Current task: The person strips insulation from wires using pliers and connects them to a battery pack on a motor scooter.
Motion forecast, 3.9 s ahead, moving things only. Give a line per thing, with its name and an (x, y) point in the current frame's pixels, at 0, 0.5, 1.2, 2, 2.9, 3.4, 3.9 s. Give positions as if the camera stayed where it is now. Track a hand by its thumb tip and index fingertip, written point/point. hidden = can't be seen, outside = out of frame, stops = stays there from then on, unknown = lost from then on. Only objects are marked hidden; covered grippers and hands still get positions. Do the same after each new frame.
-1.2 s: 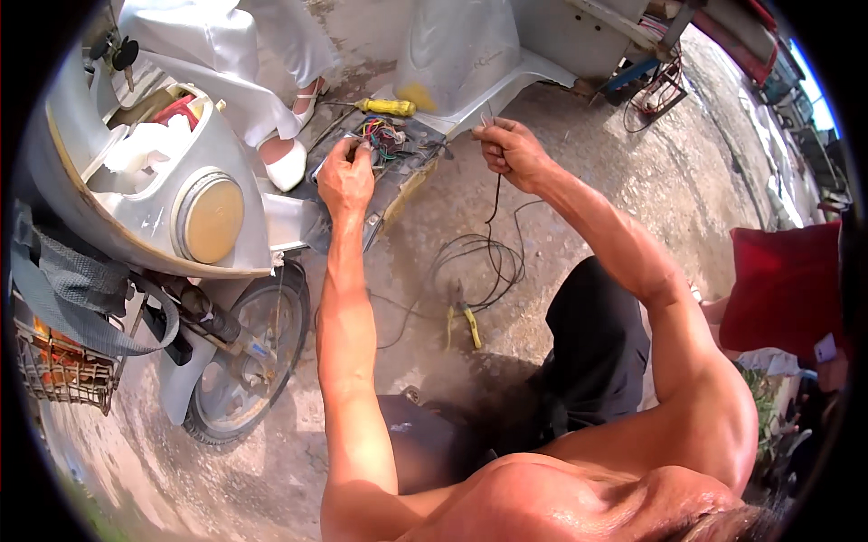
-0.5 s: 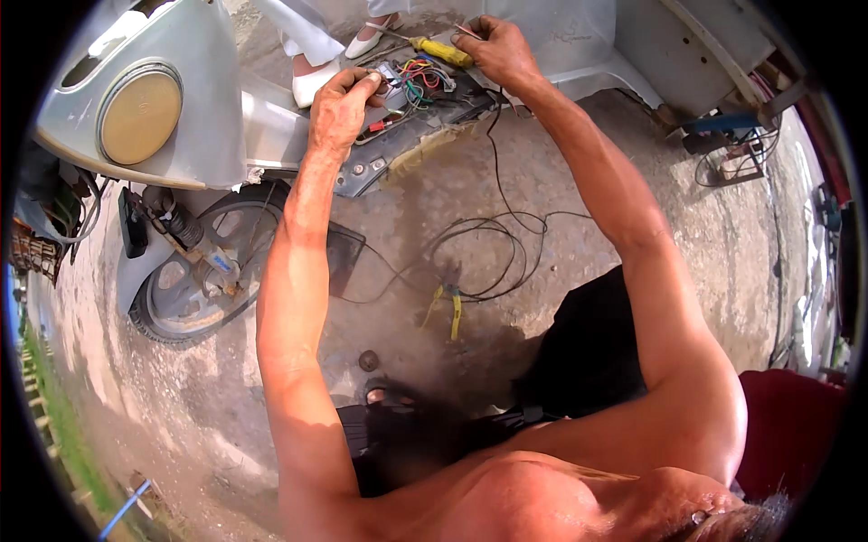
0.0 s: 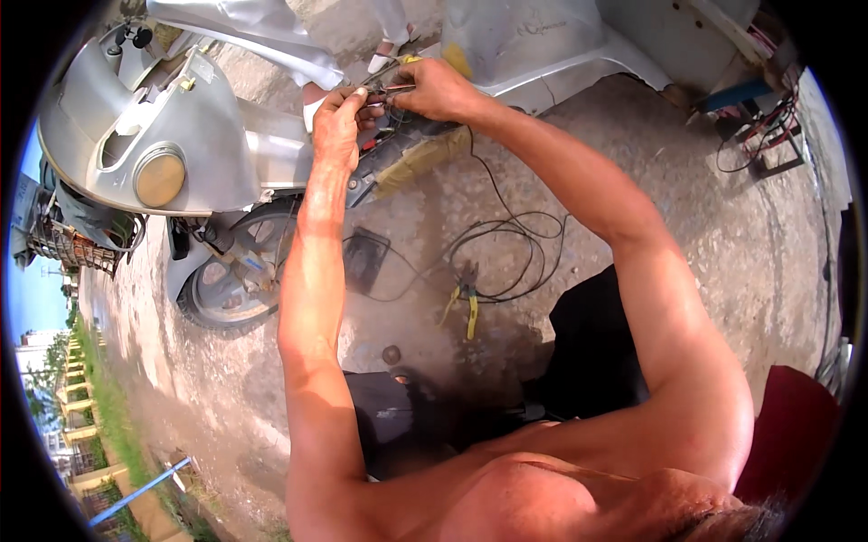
long black wire: (515, 224) (506, 222) (504, 215) (509, 216) (507, 217) (503, 215) (493, 222)
left hand: (359, 89)/(364, 92) (354, 90)/(362, 89) (355, 90)/(362, 91) (353, 83)/(355, 87) (377, 89)/(372, 94) (341, 79)/(338, 86) (366, 119)/(367, 106)

